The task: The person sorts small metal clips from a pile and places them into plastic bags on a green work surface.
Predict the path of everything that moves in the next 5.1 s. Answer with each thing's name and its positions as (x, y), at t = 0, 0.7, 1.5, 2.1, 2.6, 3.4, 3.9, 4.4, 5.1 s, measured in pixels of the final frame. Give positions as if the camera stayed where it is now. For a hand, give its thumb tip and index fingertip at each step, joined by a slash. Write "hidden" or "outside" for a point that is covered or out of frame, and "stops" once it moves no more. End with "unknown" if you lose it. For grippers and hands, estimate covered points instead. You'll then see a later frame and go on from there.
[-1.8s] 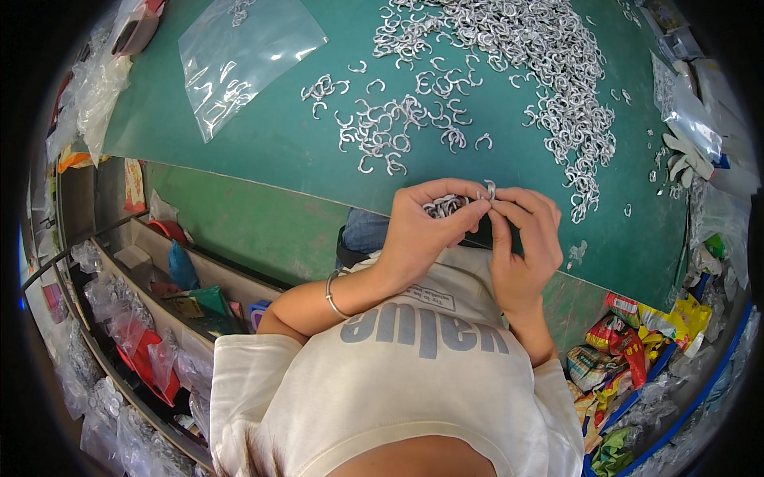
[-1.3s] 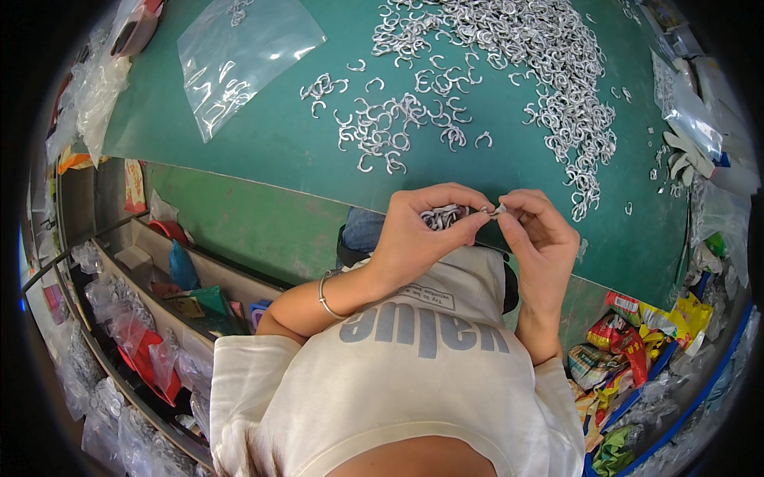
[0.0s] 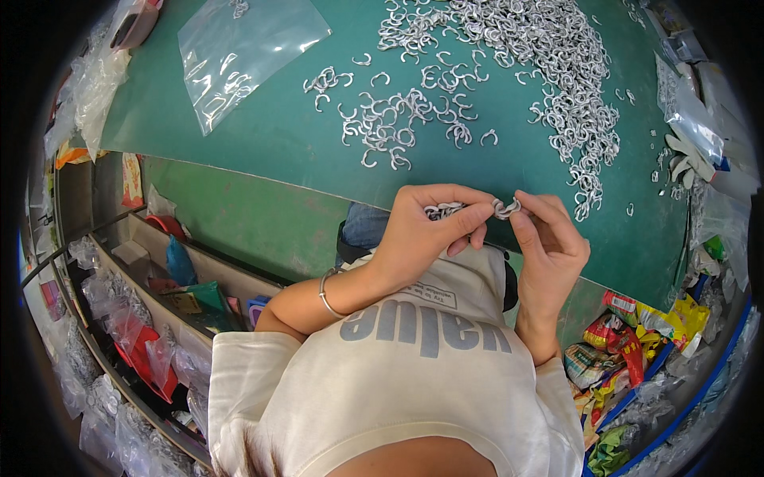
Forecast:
handful of silver metal clips: (443, 211) (443, 214) (471, 180) (524, 187) (524, 199) (524, 200) (506, 192) (500, 192) (351, 154)
C-shaped silver clip: hidden hidden (580, 196) (603, 217) (566, 204) (560, 210) (599, 207) (643, 211) hidden
left hand: (486, 209)/(497, 209) (484, 211)/(497, 209) (503, 170)/(507, 171) (552, 193)/(554, 190) (552, 203)/(557, 199) (554, 205)/(556, 210) (535, 193)/(539, 201) (525, 192)/(532, 186) (335, 120)/(380, 110)
right hand: (508, 216)/(516, 192) (503, 217)/(513, 201) (582, 199)/(589, 192) (604, 217)/(610, 207) (563, 209)/(571, 198) (566, 212)/(562, 196) (604, 212)/(605, 204) (644, 218)/(649, 212) (530, 178)/(535, 154)

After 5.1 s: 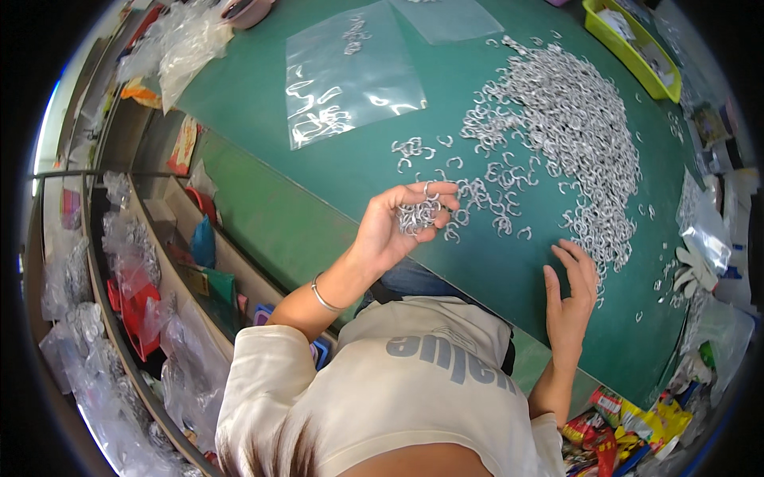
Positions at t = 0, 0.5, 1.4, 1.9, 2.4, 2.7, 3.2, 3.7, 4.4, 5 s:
large clear plastic bag: (349, 74) (349, 74) (326, 73) (333, 77) (339, 77) (338, 73) (337, 71) (340, 71) (332, 72) (325, 84)
handful of silver metal clips: (419, 216) (381, 183) (344, 130) (343, 71) (328, 56) (327, 48) stops
C-shaped silver clip: hidden hidden hidden hidden hidden hidden hidden hidden (359, 59) (361, 177)
left hand: (416, 184)/(451, 187) (381, 155)/(405, 145) (337, 103)/(352, 99) (361, 82)/(362, 57) (332, 60)/(335, 48) (359, 60)/(359, 39) (377, 61)/(380, 43) (369, 53)/(373, 49) (354, 67)/(355, 62) (352, 189)/(339, 150)
right hand: (549, 271)/(558, 252) (414, 126)/(401, 97) (393, 108)/(387, 98) (376, 132)/(372, 125) (371, 143)/(369, 137) (370, 145)/(368, 139) (365, 149)/(367, 143) (369, 150)/(368, 144) (370, 131)/(375, 130) (367, 180)/(364, 177)

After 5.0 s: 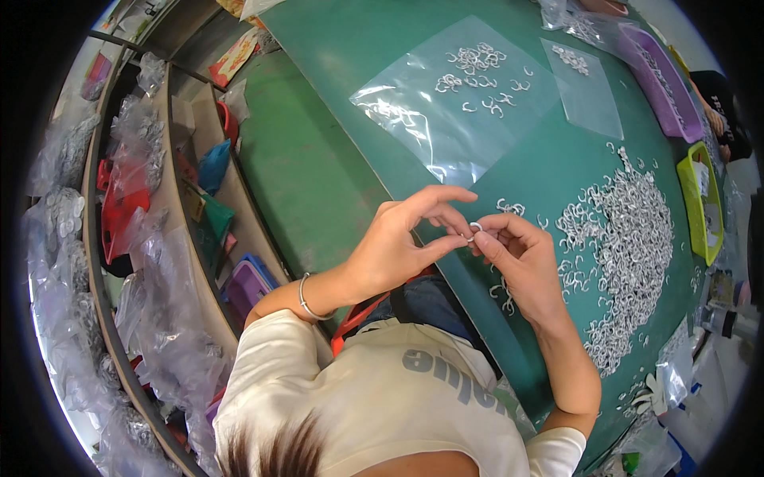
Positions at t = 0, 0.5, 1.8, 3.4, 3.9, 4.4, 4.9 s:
large clear plastic bag: (460, 98) (460, 98) (462, 100) (479, 97) (480, 97) (479, 93) (478, 90)
C-shaped silver clip: (474, 231) (513, 270) hidden hidden hidden hidden hidden
small bunch of silver clips: hidden hidden (537, 259) (449, 103) (460, 105) (461, 110) (457, 103)
left hand: (461, 239)/(469, 194) (499, 276)/(509, 260) (379, 132)/(415, 113) (437, 140)/(440, 128) (434, 154)/(437, 142) (450, 161)/(456, 147) (453, 166)/(457, 152)
right hand: (478, 237)/(470, 227) (521, 278)/(507, 268) (501, 264)/(512, 238) (439, 110)/(452, 85) (479, 123)/(488, 97) (483, 92)/(487, 74) (466, 104)/(477, 76)

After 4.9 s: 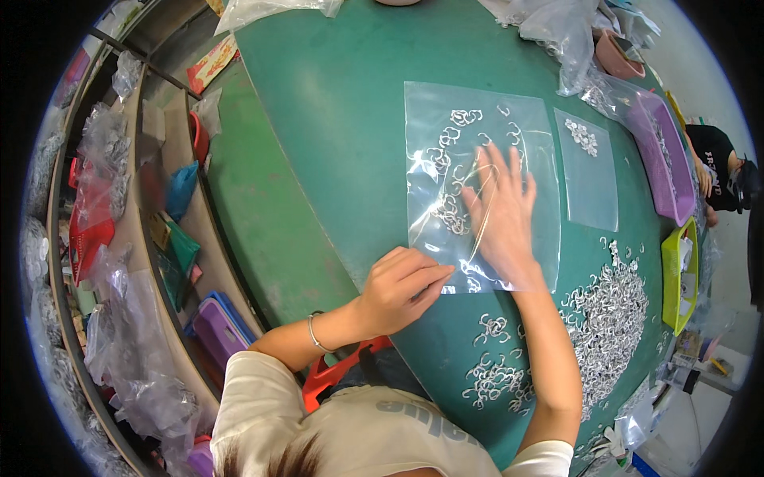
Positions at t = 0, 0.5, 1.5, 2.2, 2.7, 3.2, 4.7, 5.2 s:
small bunch of silver clips: (457, 205) (470, 198) (474, 199) (459, 202) stops
C-shaped silver clip: hidden hidden hidden hidden hidden (491, 230) (499, 365) (510, 414)
left hand: (441, 276)/(449, 267) (436, 276)/(448, 267) (433, 272)/(444, 266) (430, 270)/(439, 264) (426, 267)/(436, 260) (427, 267)/(436, 260) (480, 369)/(490, 350) (507, 410)/(514, 404)
right hand: (462, 190)/(479, 155) (486, 218)/(494, 188) (476, 211)/(507, 174) (487, 231)/(510, 195) (479, 265)/(483, 228) (493, 238)/(496, 224) (512, 349)/(502, 347) (509, 419)/(519, 405)

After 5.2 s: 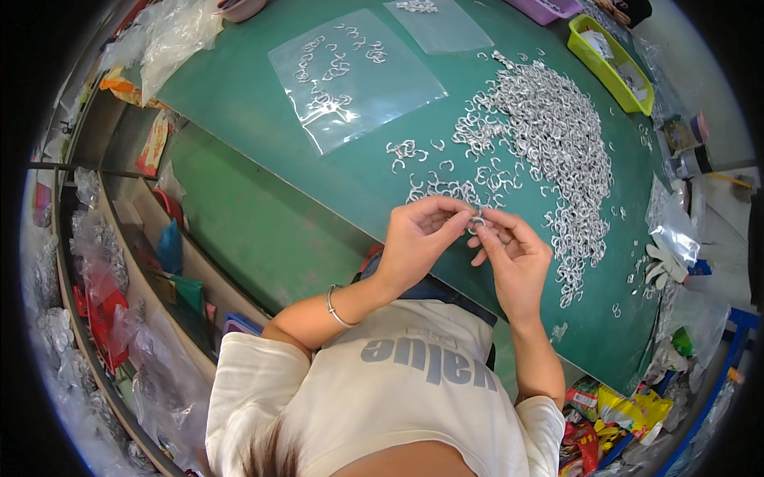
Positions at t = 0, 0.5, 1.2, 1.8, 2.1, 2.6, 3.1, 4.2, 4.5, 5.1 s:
C-shaped silver clip: (475, 222) (501, 243) (498, 249) (491, 246) (476, 237) (468, 225) (483, 238) (484, 244) stops
C-shaped silver clip: hidden hidden hidden hidden hidden (501, 210) (491, 245) (494, 242) (496, 244) (498, 248)
left hand: (464, 216)/(470, 209) (490, 241)/(493, 235) (495, 257)/(500, 246) (485, 255)/(488, 250) (468, 234)/(474, 230) (467, 224)/(474, 218) (477, 229)/(482, 234) (483, 251)/(492, 239) (480, 247)/(487, 239) (478, 256)/(490, 248)
right hand: (480, 230)/(479, 210) (511, 245)/(511, 235) (508, 246)/(504, 233) (498, 251)/(496, 236) (513, 238)/(510, 229) (506, 213)/(508, 209) (501, 246)/(499, 238) (499, 245)/(504, 235) (495, 247)/(497, 232) (496, 254)/(505, 240)

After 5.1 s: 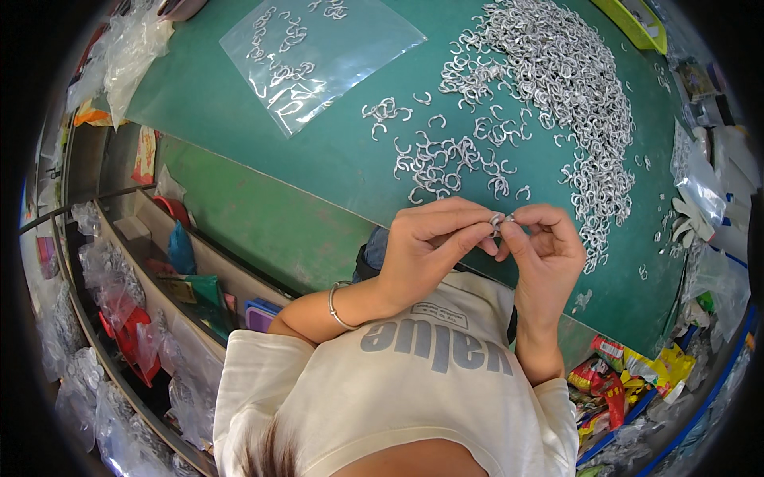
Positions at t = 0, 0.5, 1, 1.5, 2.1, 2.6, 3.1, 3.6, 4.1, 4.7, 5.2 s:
C-shaped silver clip: (495, 221) (490, 232) (488, 234) (486, 236) (487, 229) (485, 213) (485, 216) (481, 214) (487, 219) (516, 219) (566, 257)
C-shaped silver clip: (507, 219) (502, 230) (502, 234) (502, 234) (499, 228) (497, 216) (497, 217) (493, 216) (498, 219) (635, 273) (637, 272)
left hand: (484, 232)/(497, 221) (482, 245)/(492, 231) (479, 250)/(491, 233) (477, 249)/(494, 228) (479, 244)/(493, 221) (473, 220)/(491, 212) (473, 224)/(490, 219) (470, 222)/(484, 213) (474, 219)/(487, 210) (506, 217)/(515, 215) (559, 252)/(563, 254)
right hand: (505, 226)/(516, 209) (498, 237)/(499, 217) (497, 243)/(500, 220) (497, 243)/(498, 217) (497, 238)/(496, 211) (504, 223)/(495, 200) (499, 223)/(495, 201) (494, 224)/(490, 198) (498, 225)/(506, 205) (638, 282)/(640, 278) (632, 281)/(641, 282)

